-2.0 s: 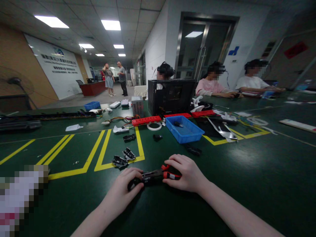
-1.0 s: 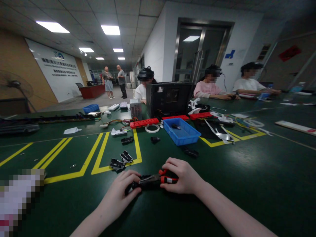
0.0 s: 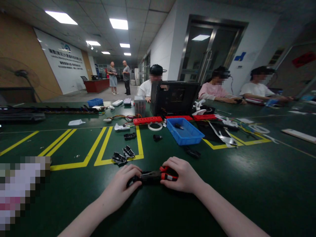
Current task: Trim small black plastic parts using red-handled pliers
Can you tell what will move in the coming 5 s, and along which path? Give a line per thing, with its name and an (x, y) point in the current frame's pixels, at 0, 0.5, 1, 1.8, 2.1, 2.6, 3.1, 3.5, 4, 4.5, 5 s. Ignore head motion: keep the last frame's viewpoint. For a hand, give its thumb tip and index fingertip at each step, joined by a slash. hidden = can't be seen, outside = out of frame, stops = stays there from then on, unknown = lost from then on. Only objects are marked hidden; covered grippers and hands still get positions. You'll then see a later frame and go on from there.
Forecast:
right hand: (163, 182)/(163, 169) (162, 180)/(163, 166) (161, 182)/(162, 168) (164, 172)/(163, 167) (165, 169)/(163, 168) (167, 167)/(164, 168) (166, 168)/(162, 166) (169, 167)/(165, 165) (169, 167)/(166, 167) (168, 169)/(165, 168) (161, 183)/(162, 165)

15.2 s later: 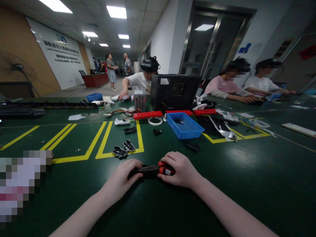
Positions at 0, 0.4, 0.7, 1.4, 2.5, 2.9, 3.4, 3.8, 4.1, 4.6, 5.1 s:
left hand: (140, 173)/(143, 170) (140, 173)/(144, 165) (140, 173)/(143, 169) (141, 175)/(142, 173) (140, 176)/(144, 176) (140, 176)/(143, 175) (141, 177)/(143, 175) (142, 177)/(142, 176) (142, 177)/(143, 175) (142, 178)/(146, 173) (141, 178)/(147, 168)

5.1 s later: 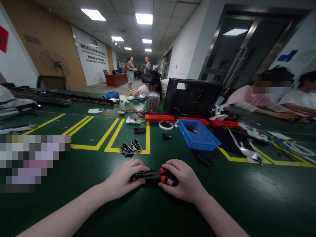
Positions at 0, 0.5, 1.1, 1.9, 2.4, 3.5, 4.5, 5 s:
red-handled pliers: (160, 176) (161, 175) (162, 175) (162, 177) (162, 177) (163, 170) stops
left hand: (143, 180)/(151, 171) (143, 180)/(148, 177) (143, 180)/(145, 175) (144, 181)/(143, 178) (143, 181)/(143, 177) (142, 178)/(143, 180) (141, 167)/(141, 170) (141, 168)/(142, 171)
right hand: (161, 183)/(162, 168) (162, 180)/(163, 164) (162, 179)/(164, 163) (163, 183)/(165, 169) (162, 183)/(164, 171) (163, 174)/(165, 161) (163, 177)/(166, 164) (162, 178)/(166, 166)

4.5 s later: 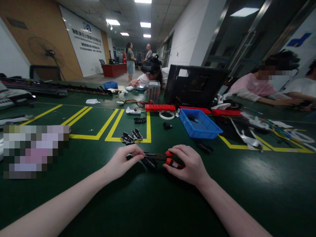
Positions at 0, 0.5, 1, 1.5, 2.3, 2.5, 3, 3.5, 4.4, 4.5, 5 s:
left hand: (143, 154)/(144, 157) (144, 156)/(144, 159) (143, 156)/(144, 159) (143, 155)/(144, 158) (140, 152)/(146, 149) (145, 161)/(151, 151) (146, 167)/(148, 161) (145, 163)/(146, 158) (144, 164)/(146, 161) (145, 165)/(147, 162) (143, 163)/(146, 158)

